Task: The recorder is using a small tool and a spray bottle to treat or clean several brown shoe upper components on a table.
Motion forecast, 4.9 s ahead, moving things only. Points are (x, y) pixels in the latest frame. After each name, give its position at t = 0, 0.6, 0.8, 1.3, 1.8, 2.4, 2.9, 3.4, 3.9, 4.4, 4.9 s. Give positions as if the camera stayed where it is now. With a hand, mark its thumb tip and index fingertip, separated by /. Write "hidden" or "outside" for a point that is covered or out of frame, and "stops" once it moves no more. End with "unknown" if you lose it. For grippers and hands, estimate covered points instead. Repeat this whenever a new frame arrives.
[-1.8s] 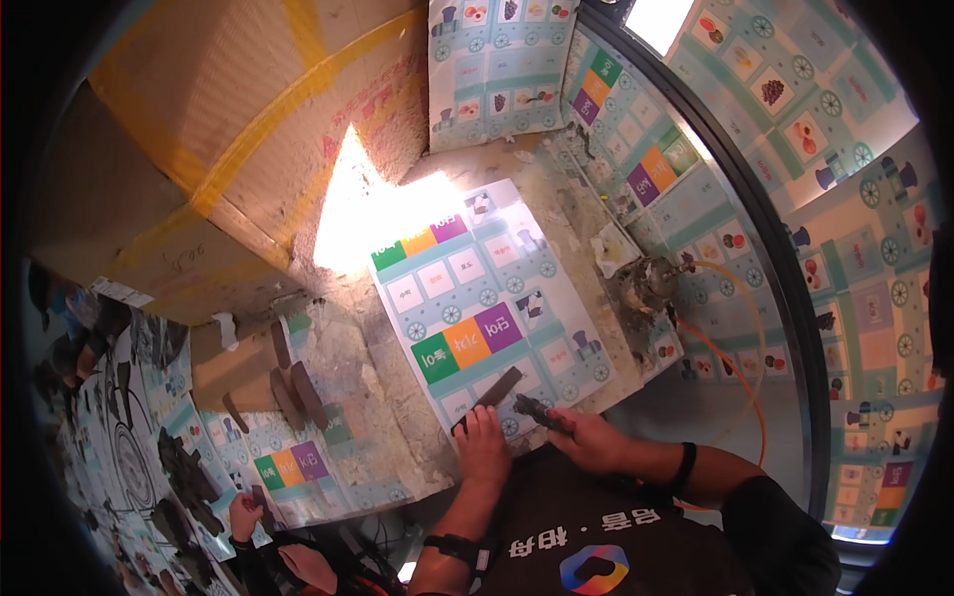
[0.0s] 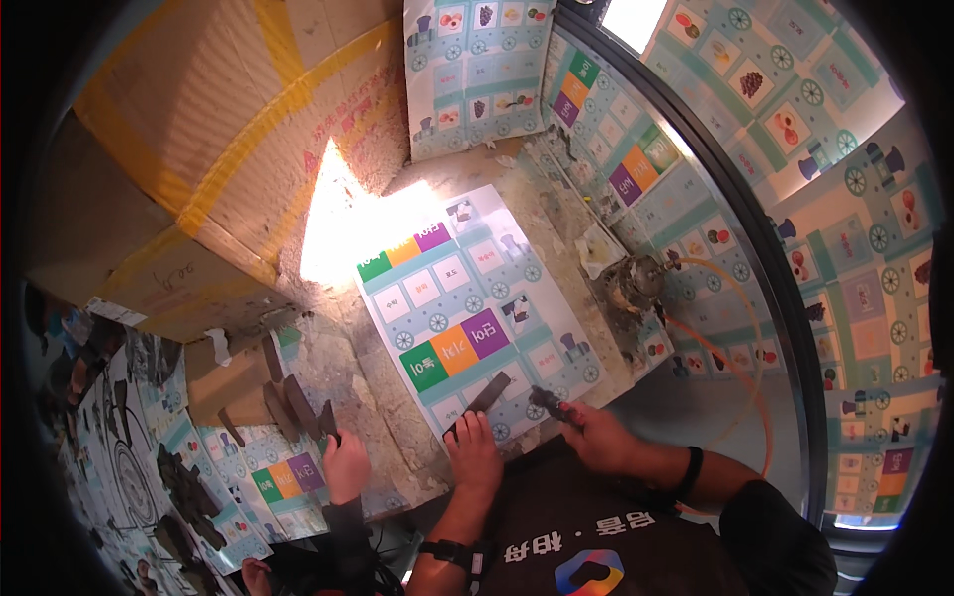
long brown shoe upper strip: (480, 404) (481, 404) (480, 403) (480, 404) (483, 400) (467, 405) (474, 415) (333, 510) (298, 534) (297, 531) (264, 510)
black spray gun: (555, 407) (532, 430) (533, 432) (545, 423) (608, 371) (623, 364) (612, 371) (590, 347) (592, 353) (593, 358) (594, 364)
left hand: (488, 440)/(479, 414) (490, 440)/(480, 414) (489, 442)/(479, 413) (487, 439)/(479, 414) (469, 416)/(466, 409) (461, 421)/(449, 409) (477, 430)/(462, 417) (345, 522)/(332, 515) (304, 539)/(293, 527) (305, 537)/(296, 522) (255, 503)/(259, 500)
right hand: (562, 431)/(561, 415) (545, 450)/(541, 435) (547, 452)/(542, 437) (555, 446)/(549, 429) (604, 392)/(607, 369) (614, 390)/(618, 362) (603, 398)/(607, 368) (574, 372)/(568, 346) (296, 545)/(280, 538) (297, 540)/(286, 534) (480, 436)/(475, 427)

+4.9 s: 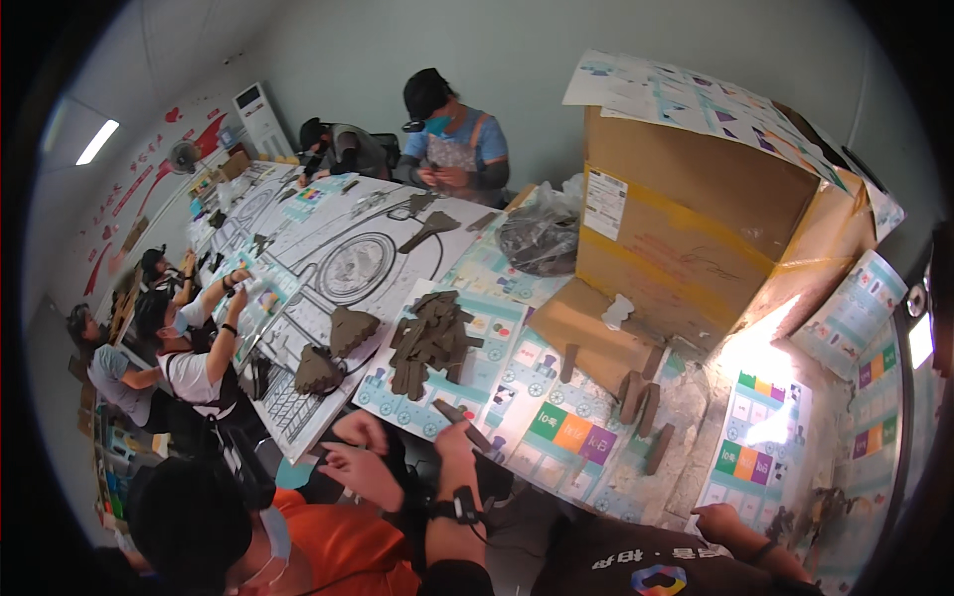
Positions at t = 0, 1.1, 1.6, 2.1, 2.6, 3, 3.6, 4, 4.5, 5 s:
short brown shoe upper strip: (657, 450) (657, 450) (640, 439) (644, 438) (696, 469) (728, 486) (743, 481) stops
left hand: (467, 417)/(470, 418) (624, 455)/(617, 457) (617, 447)/(603, 446) (619, 449)/(606, 448) (673, 474)/(665, 467) (690, 498)/(686, 487) (700, 502)/(703, 488) stops
right hand: (697, 521)/(691, 515) (703, 558)/(700, 548) (730, 591)/(725, 586) (728, 585)/(723, 580) (746, 561)/(744, 554) (733, 538)/(731, 530) (716, 519)/(722, 495) stops

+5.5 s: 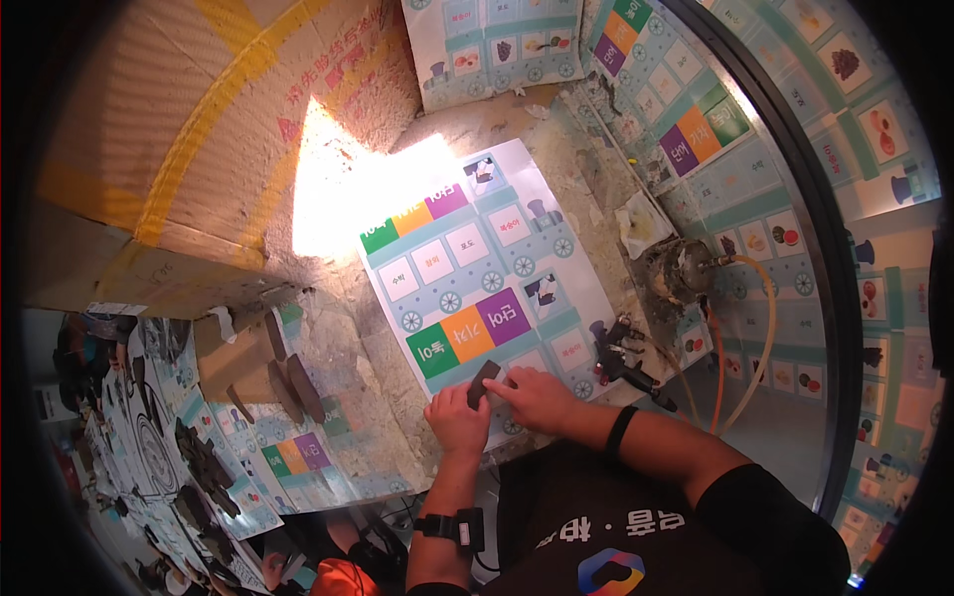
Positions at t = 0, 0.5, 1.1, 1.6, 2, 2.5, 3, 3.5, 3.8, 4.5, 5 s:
black spray gun: (625, 359) (625, 359) (625, 359) (625, 359) (625, 359) (618, 341) (616, 351) (521, 410) (524, 404) (534, 409) (527, 414)
left hand: (483, 398)/(470, 385) (483, 397)/(471, 385) (479, 402)/(467, 388) (480, 403)/(468, 389) (480, 405)/(464, 387) (486, 418)/(480, 396) (494, 420)/(487, 390) stops
right hand: (516, 405)/(489, 386) (515, 408)/(488, 386) (514, 411)/(487, 385) (514, 413)/(486, 384) (512, 411)/(485, 384) (594, 381)/(592, 346) (624, 379)/(630, 339) (537, 426)/(538, 405) (540, 424)/(544, 405) stops

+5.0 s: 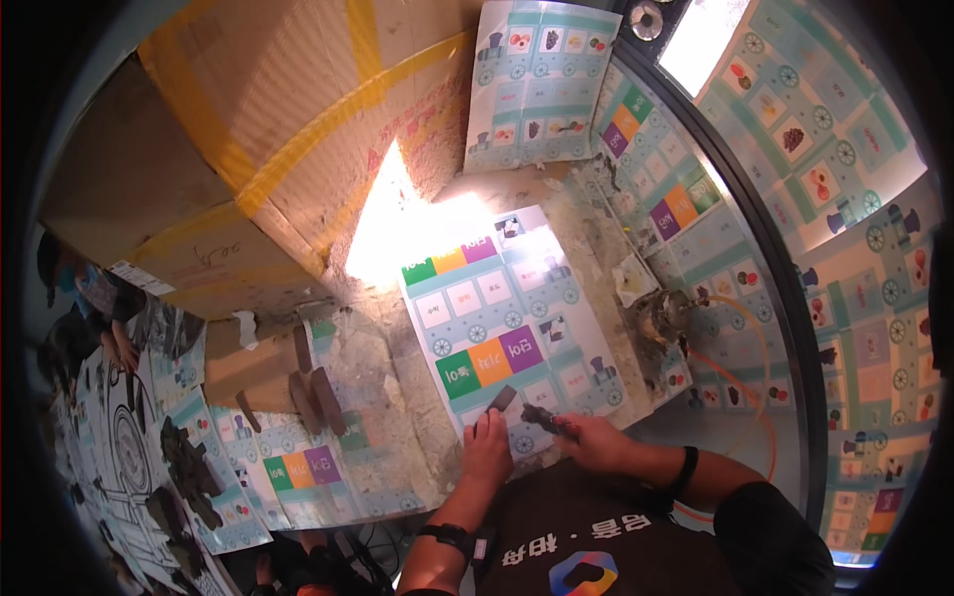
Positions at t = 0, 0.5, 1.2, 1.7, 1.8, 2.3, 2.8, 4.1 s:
short brown shoe upper strip: (499, 402) (499, 402) (499, 401) (492, 405) (492, 406) (489, 405) (429, 444) (266, 505)
black spray gun: (547, 420) (543, 426) (556, 426) (639, 383) (633, 385) (629, 390) (631, 381) hidden
left hand: (502, 443)/(499, 415) (501, 443)/(499, 414) (494, 424)/(497, 412) (485, 417)/(479, 416) (484, 417)/(477, 416) (484, 421)/(475, 412) (435, 456)/(424, 451) (264, 500)/(264, 502)
right hand: (556, 438)/(558, 426) (551, 446)/(548, 432) (568, 444)/(562, 426) (643, 405)/(651, 375) (640, 410)/(646, 380) (629, 417)/(640, 381) (632, 408)/(643, 374) (579, 425)/(574, 397)

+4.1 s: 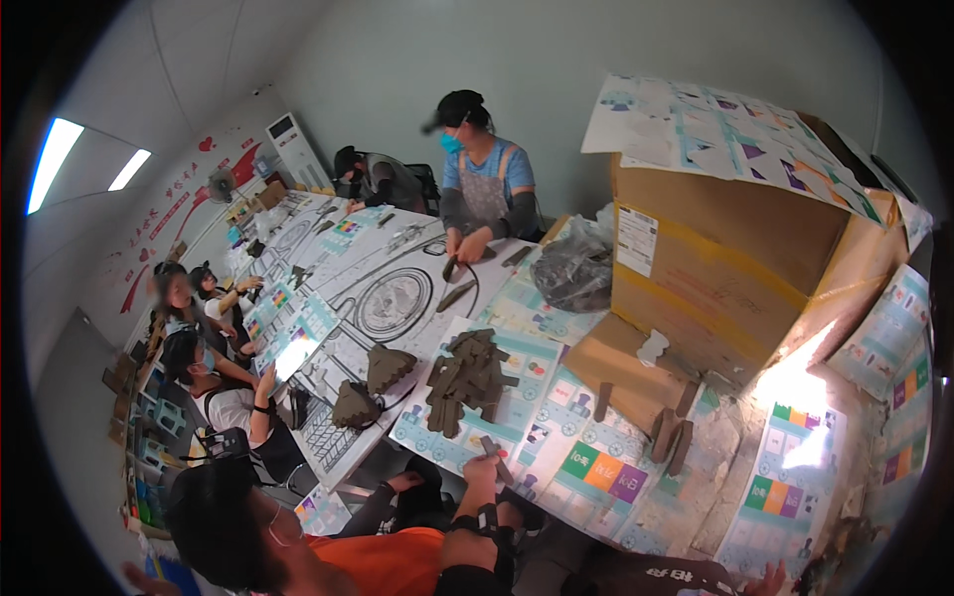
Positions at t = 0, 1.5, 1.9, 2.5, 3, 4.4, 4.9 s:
left hand: (497, 455)/(492, 455) (493, 438)/(499, 456) (497, 443)/(496, 450) (593, 508)/(586, 508) (579, 542)/(566, 549) (529, 497)/(515, 507) (518, 490)/(504, 500)

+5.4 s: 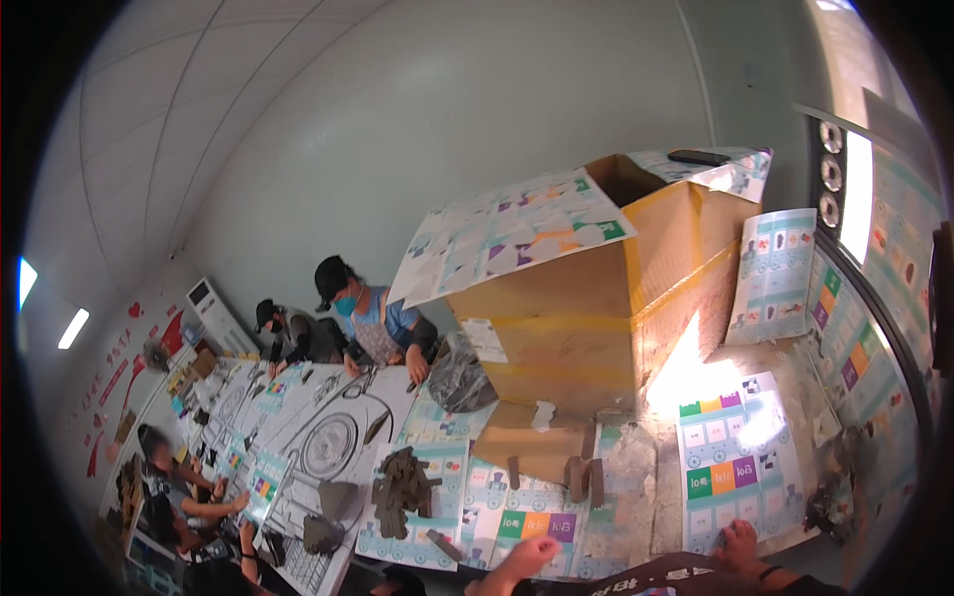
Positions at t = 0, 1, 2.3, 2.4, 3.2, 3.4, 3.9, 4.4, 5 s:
left hand: (559, 547)/(555, 547) (649, 461)/(656, 469) outside outside outside outside (610, 587)/(600, 594) (572, 523)/(573, 531) (580, 530)/(580, 539)
right hand: (719, 552)/(727, 532) (730, 563)/(723, 551) (753, 551)/(754, 549) (754, 550)/(754, 548) (760, 561)/(758, 542) (758, 565)/(757, 541) (757, 568)/(756, 543) (759, 564)/(756, 548) (768, 556)/(767, 543)

